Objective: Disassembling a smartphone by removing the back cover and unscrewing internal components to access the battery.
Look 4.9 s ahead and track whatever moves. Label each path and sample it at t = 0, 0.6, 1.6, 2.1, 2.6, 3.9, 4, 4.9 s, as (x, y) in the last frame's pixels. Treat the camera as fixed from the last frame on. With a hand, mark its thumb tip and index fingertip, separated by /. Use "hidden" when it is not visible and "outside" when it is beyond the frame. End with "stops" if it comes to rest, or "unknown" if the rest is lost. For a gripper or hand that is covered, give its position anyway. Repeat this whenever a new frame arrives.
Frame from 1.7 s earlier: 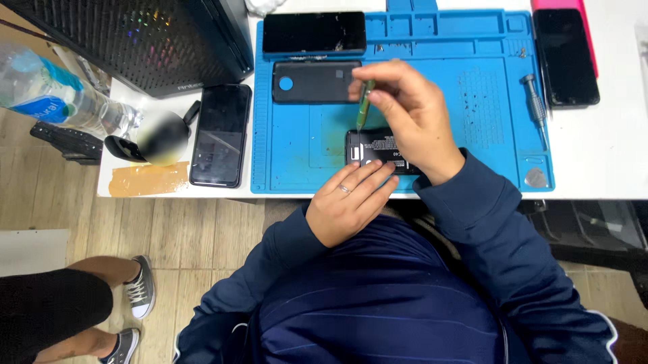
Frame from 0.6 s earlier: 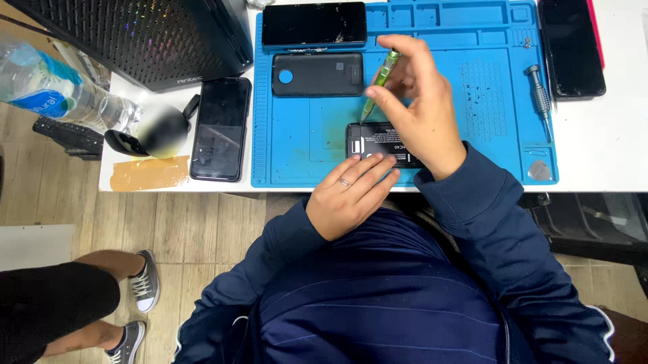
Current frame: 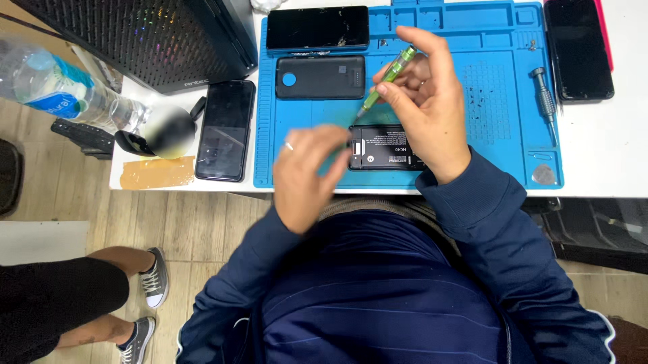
green precision screwdriver: (386, 80) (389, 79) (381, 84) (384, 82) (374, 87) (357, 97) (360, 94) (350, 95)
left hand: (348, 148)/(348, 138) (331, 117)/(337, 120) (312, 133)/(313, 138) (317, 112)/(319, 114) (362, 165)/(358, 152) stops
right hand: (378, 84)/(399, 34) (381, 82)/(403, 33) (377, 85)/(393, 40) (378, 85)/(397, 39) (370, 91)/(383, 49) (354, 104)/(346, 61) (352, 94)/(351, 61) (353, 91)/(342, 56)

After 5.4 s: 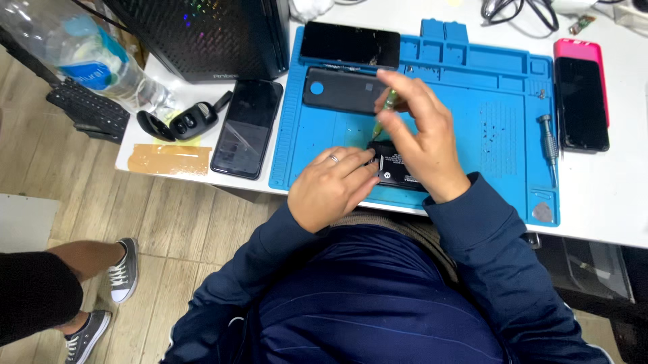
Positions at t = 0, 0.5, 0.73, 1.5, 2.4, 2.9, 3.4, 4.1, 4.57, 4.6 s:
green precision screwdriver: (384, 114) (385, 115) (388, 116) (388, 120) (390, 114) (391, 110) (391, 111) (403, 111) stops
right hand: (378, 110)/(379, 71) (381, 106)/(381, 74) (384, 108)/(381, 75) (389, 110)/(374, 79) (394, 104)/(389, 82) (376, 120)/(383, 85) (395, 107)/(385, 73) (399, 123)/(406, 65) (383, 119)/(401, 56) (381, 118)/(400, 54)

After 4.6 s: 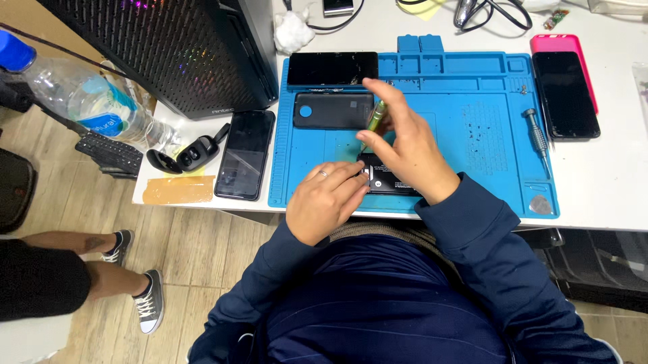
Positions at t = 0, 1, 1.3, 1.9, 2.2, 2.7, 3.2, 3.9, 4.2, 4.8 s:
green precision screwdriver: (374, 123) (382, 118) (388, 116) (393, 111) (392, 115) (382, 123) (386, 158) (376, 168) (367, 172) (365, 166)
left hand: (366, 188)/(367, 177) (354, 153)/(353, 149) (334, 139)/(336, 138) (335, 133)/(338, 131) (339, 139)/(343, 136) (373, 209)/(364, 196) (382, 231)/(392, 215) (379, 226)/(397, 213) (379, 227)/(396, 215) (384, 226)/(397, 215)
right hand: (359, 131)/(365, 74) (372, 125)/(398, 64) (376, 121)/(407, 61) (388, 111)/(423, 54) (386, 115)/(411, 70) (379, 127)/(392, 85) (385, 161)/(403, 123) (374, 170)/(389, 132) (368, 178)/(366, 145) (358, 175)/(357, 144)

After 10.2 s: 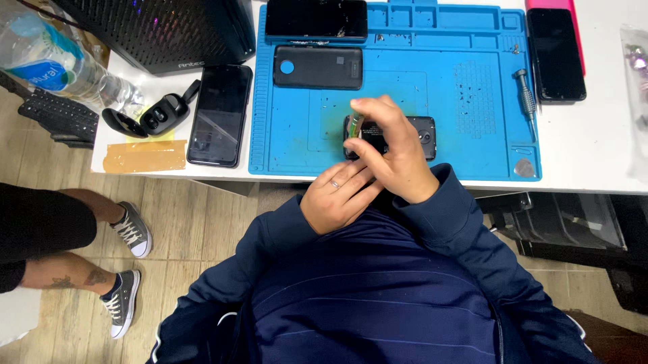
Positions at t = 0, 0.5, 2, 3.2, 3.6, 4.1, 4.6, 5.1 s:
green precision screwdriver: (354, 126) (354, 137) (405, 113) (410, 111) (407, 114) (394, 122) (383, 126) (363, 140)
left hand: (377, 190)/(388, 181) (376, 189)/(385, 184) (346, 149)/(346, 150) (325, 107)/(325, 107) (323, 94)/(323, 98) (353, 158)/(360, 140) (352, 155)/(357, 141) (354, 155)/(354, 145)
right hand: (353, 137)/(355, 102) (350, 141)/(351, 113) (398, 122)/(432, 79) (400, 116)/(441, 75) (401, 117)/(440, 78) (388, 129)/(419, 89) (376, 135)/(403, 98) (357, 150)/(362, 124)

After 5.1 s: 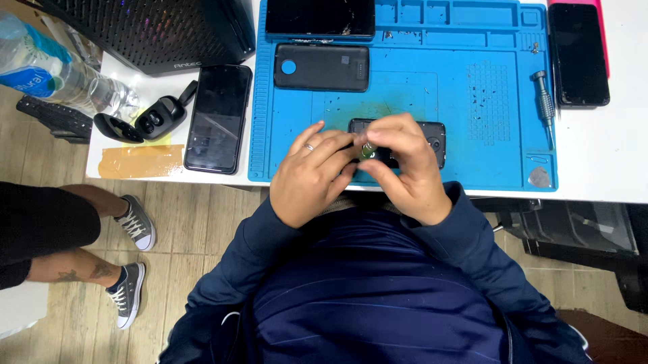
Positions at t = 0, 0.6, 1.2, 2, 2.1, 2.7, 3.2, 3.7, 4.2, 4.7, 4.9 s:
right hand: (361, 160)/(367, 135) (369, 148)/(367, 124) (365, 151)/(373, 123) (376, 141)/(372, 118) (360, 156)/(371, 124) (373, 148)/(368, 131) (373, 148)/(363, 128) (367, 147)/(369, 117) (370, 147)/(360, 125) (373, 149)/(365, 124) (368, 147)/(359, 122)

